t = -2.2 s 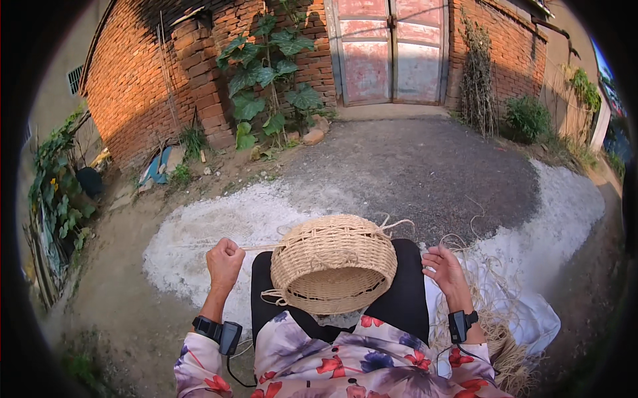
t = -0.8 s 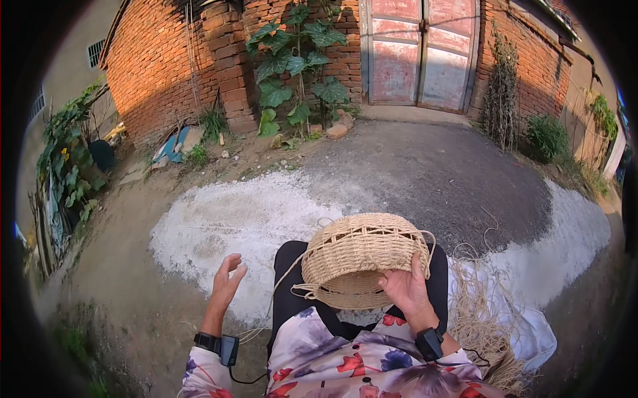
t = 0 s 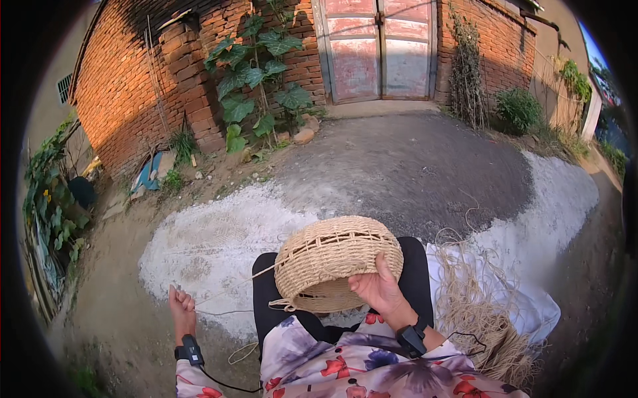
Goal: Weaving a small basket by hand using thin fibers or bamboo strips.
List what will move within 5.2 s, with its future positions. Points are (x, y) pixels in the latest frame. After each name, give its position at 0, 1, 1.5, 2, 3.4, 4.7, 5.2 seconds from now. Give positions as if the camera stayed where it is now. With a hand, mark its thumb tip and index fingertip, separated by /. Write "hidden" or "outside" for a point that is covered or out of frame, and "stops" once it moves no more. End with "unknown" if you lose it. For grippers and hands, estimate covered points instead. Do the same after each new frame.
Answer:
small woven straw basket: (338, 262) (353, 255) stops
thin straw weaving strand: (234, 285) (299, 259) (288, 269) (301, 252) (273, 252) (265, 238) (277, 248)
left hand: (170, 281)/(177, 293) (287, 262)/(287, 259) (284, 272)/(293, 260) (290, 264)/(299, 255) (283, 264)/(285, 265) (276, 270)/(278, 264) (294, 279)/(291, 276)
right hand: (387, 248)/(361, 247) (344, 263)/(338, 254) (326, 263)/(325, 250) (324, 271)/(325, 254) (323, 273)/(318, 264) (319, 270)/(318, 261) (316, 275)/(315, 262)

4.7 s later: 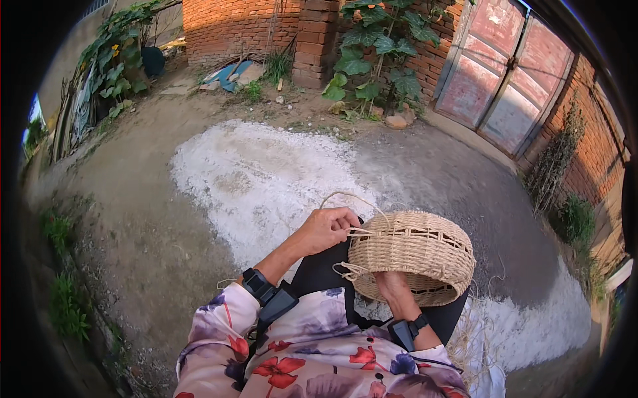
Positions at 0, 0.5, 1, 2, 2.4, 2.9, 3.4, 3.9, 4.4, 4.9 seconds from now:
thin straw weaving strand: (345, 194) (352, 210) (349, 205) (358, 215) (358, 209) (357, 210) (353, 206) (351, 207) (353, 204) (348, 221)
left hand: (346, 232)/(352, 227) (361, 250)/(358, 245) (359, 235)/(358, 232) (358, 235)/(356, 232) (362, 236)/(360, 231) (364, 234)/(363, 230) (353, 237)/(351, 238) (356, 246)/(357, 244) stops
right hand: (379, 253)/(379, 244) (375, 256)/(376, 243) (373, 258)/(374, 247) (379, 251)/(379, 241) (372, 256)/(375, 245) (367, 260)/(372, 248) (380, 258)/(377, 248) (401, 274)/(396, 265) (388, 268)/(385, 254) (380, 279)/(377, 268)

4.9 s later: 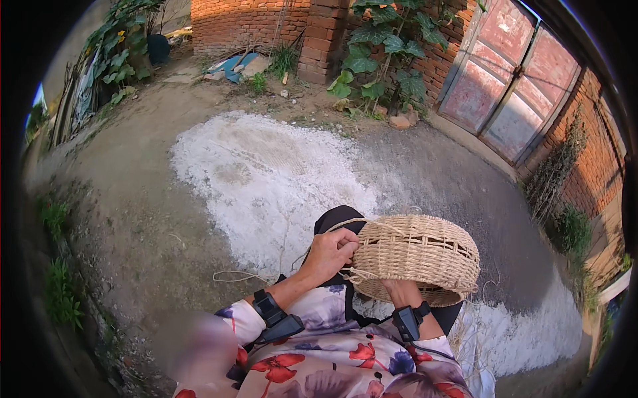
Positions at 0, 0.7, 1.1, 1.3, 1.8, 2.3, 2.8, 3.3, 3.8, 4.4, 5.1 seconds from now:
thin straw weaving strand: (354, 220) (355, 206) (374, 211) (370, 212) (370, 214) (371, 205) (376, 205) (378, 204) (376, 206) (366, 208) (366, 209)
right hand: (381, 278)/(377, 268) (414, 256)/(401, 240) (444, 254)/(420, 241) (447, 254)/(424, 241) (449, 256)/(427, 241) (432, 271)/(410, 265) (403, 270)/(392, 271) (397, 270)/(386, 273) (389, 262)/(381, 259) (367, 263)/(370, 252) (378, 259)/(376, 251)

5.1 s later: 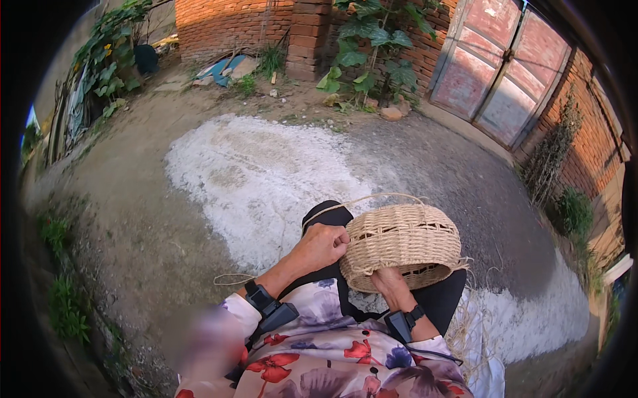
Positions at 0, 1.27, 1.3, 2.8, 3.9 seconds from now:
thin straw weaving strand: (353, 201) (365, 206) (366, 206) (369, 205) (402, 229)
left hand: (344, 244)/(344, 241) (343, 244)/(340, 243) (345, 244)/(343, 243) (342, 235)/(335, 236) (336, 230)/(332, 230)
right hand: (371, 251)/(369, 243) (433, 257)/(414, 242) (434, 257)/(416, 242) (439, 256)/(419, 243) (486, 238)/(477, 244)

